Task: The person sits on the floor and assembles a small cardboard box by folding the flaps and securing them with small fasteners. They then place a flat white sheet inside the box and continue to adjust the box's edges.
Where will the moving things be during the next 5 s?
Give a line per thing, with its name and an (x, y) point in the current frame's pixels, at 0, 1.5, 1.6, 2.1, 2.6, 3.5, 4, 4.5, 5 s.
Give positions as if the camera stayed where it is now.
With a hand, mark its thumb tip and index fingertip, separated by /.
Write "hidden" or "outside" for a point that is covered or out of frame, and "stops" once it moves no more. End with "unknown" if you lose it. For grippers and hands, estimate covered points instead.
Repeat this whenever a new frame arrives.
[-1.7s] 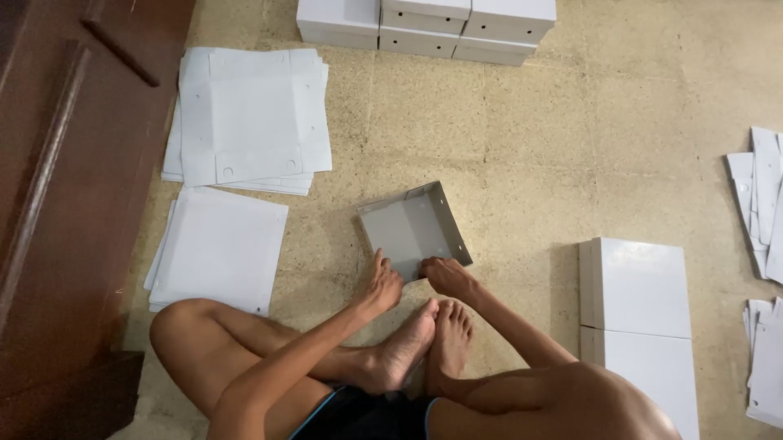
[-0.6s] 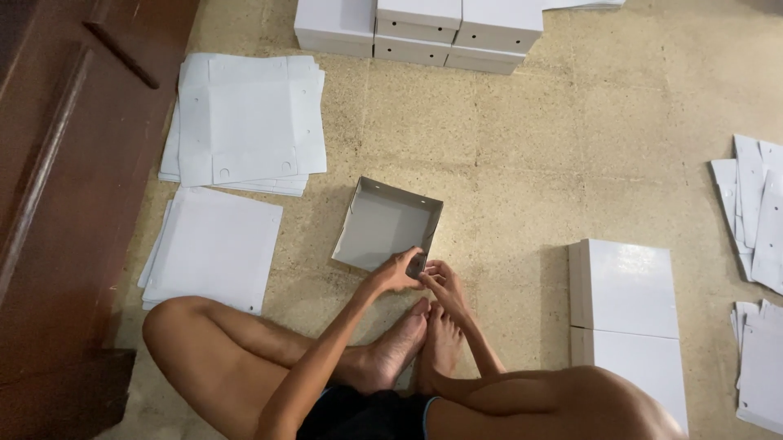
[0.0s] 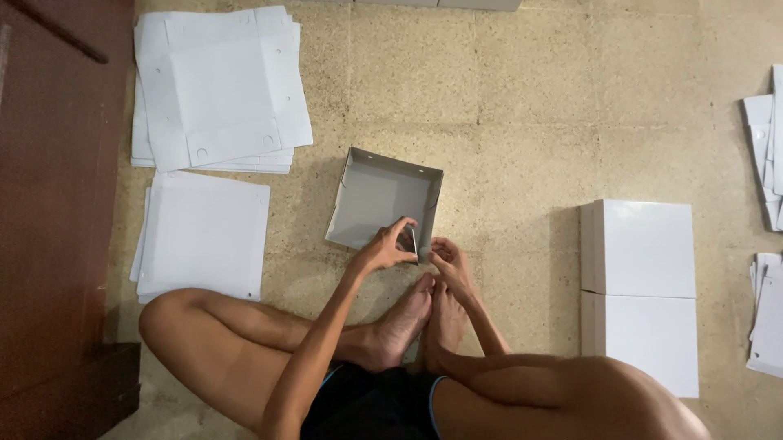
open cardboard box with gray interior: (384, 205) (382, 203) (383, 202) (387, 198) (388, 196) (386, 195) (386, 197) (411, 209) (415, 212)
left hand: (414, 260)/(416, 226) (417, 259)/(424, 249) (416, 259)/(423, 250) (411, 260)/(416, 258) (410, 256)/(414, 254) (414, 259)/(417, 253) (413, 257)/(417, 245) (388, 251)/(392, 253) (400, 249)/(393, 256)
right hand: (425, 253)/(426, 241) (419, 257)/(421, 252) (418, 258)/(420, 254) (416, 258)/(420, 253) (420, 260)/(422, 252) (416, 255)/(416, 250) (413, 253)/(413, 252) (430, 260)/(420, 260) (422, 263)/(420, 257)

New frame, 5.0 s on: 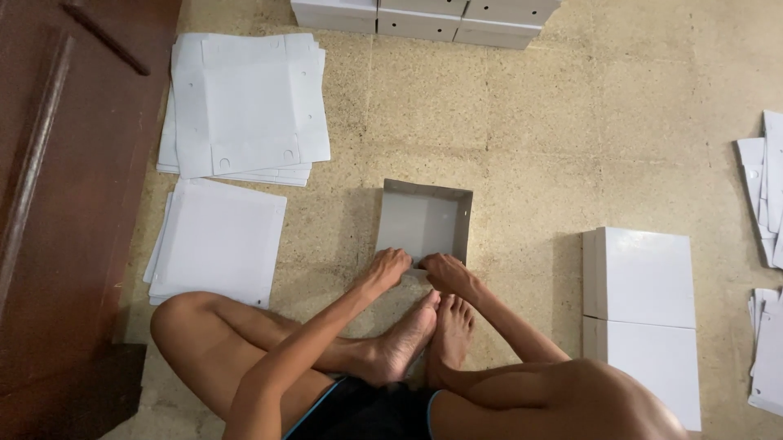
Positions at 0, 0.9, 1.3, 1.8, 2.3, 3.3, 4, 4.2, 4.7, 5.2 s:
open cardboard box with gray interior: (423, 227) (406, 215) (409, 230) (408, 229) (408, 230) (409, 229) (410, 228) (420, 222) (480, 231) (620, 309)
left hand: (407, 262)/(400, 269) (370, 212)/(342, 175) (365, 246)/(359, 228) (383, 226)/(349, 202) (367, 197)/(364, 183) (360, 252)/(358, 234) (370, 241)/(362, 230) (378, 240)/(373, 228) (434, 232)/(433, 217) (580, 282)/(578, 267)
right hand: (427, 277)/(426, 272) (432, 249)/(455, 230) (444, 249)/(452, 213) (441, 225)/(461, 207) (455, 207)/(456, 216) (453, 255)/(454, 253) (453, 247)/(454, 240) (464, 245)/(464, 235) (519, 265)/(517, 257) (630, 362)/(632, 357)

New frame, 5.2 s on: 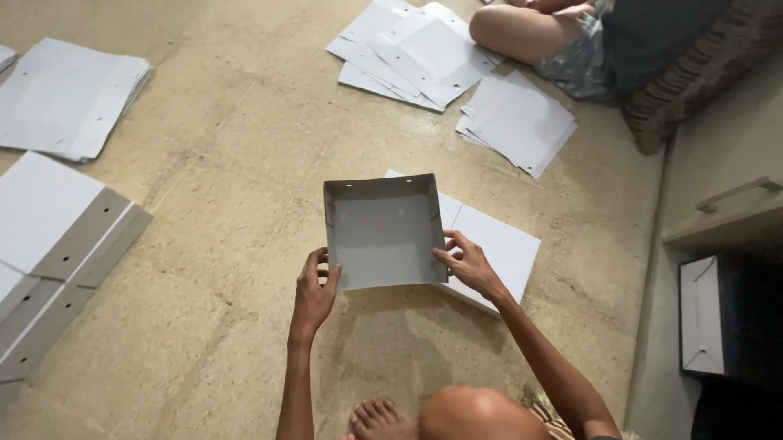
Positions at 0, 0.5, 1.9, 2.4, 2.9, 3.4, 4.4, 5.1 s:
open cardboard box with gray interior: (385, 232) (471, 216) (481, 213) (429, 150) stops
left hand: (338, 265)/(330, 250) (416, 217)/(418, 209) (436, 208)/(423, 196) (358, 248)/(344, 238) (236, 387)/(231, 380) outside outside outside
right hand: (435, 250)/(439, 235) (512, 241)/(516, 238) (518, 233)/(533, 221) (538, 210)/(550, 200) (394, 284)/(385, 263) (322, 363)/(309, 336) outside outside

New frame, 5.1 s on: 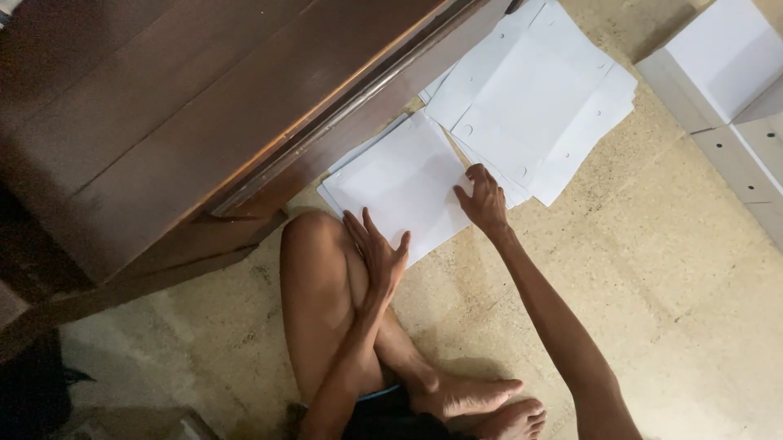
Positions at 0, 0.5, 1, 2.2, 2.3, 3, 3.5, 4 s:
flat white and gray cardboard lid sheet: (399, 188) (408, 188) (521, 212) (620, 331) (600, 324) (681, 315) (631, 326) (602, 311)
left hand: (410, 234)/(362, 209) (396, 230)/(352, 218) (441, 231)/(426, 212) (583, 298)/(574, 279) (564, 295)/(563, 271) (630, 280)/(634, 279) (560, 295)/(581, 283) (542, 344)/(559, 329)
right hand: (457, 189)/(467, 176) (462, 175)/(463, 165) (601, 219)/(593, 207) (645, 382)/(644, 370) (619, 373)/(620, 362) (703, 379)/(707, 370) (683, 387)/(686, 371) (578, 381)/(597, 357)

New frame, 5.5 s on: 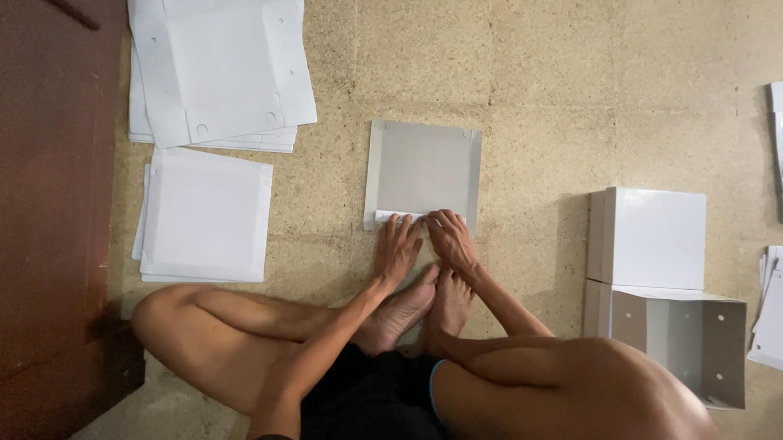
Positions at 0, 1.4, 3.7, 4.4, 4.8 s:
right hand: (431, 227)/(424, 221) (437, 245)/(444, 222) (433, 248)/(431, 225) (433, 249)/(430, 224) (450, 238)/(446, 222)

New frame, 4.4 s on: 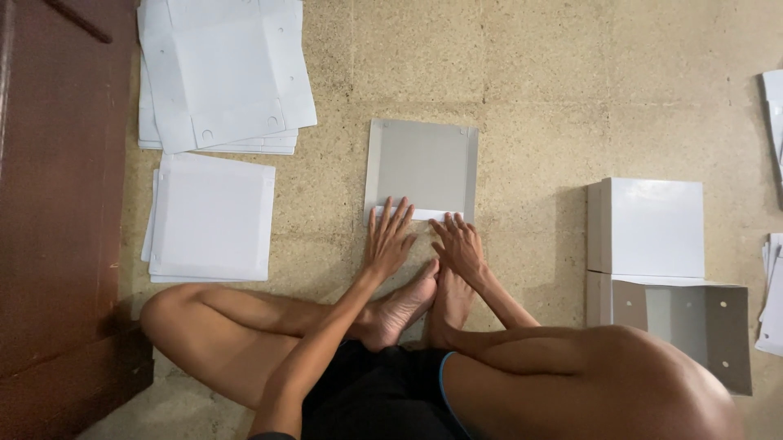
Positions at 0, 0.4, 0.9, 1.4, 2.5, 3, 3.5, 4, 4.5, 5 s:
left hand: (415, 235)/(413, 206) (398, 234)/(393, 206) (377, 224)/(372, 224) (375, 205)/(357, 176) (393, 156)/(394, 147) (388, 159)/(395, 148) (403, 162)/(399, 141) (407, 161)/(405, 137) (414, 162)/(409, 138) (415, 164)/(411, 138)
right hand: (433, 245)/(429, 221) (448, 233)/(444, 217) (462, 223)/(467, 220) (465, 214)/(480, 188) (452, 159)/(438, 145) (446, 157)/(436, 145) (422, 162)/(421, 138) (422, 158)/(428, 137) (417, 161)/(422, 138) (416, 162)/(423, 138)

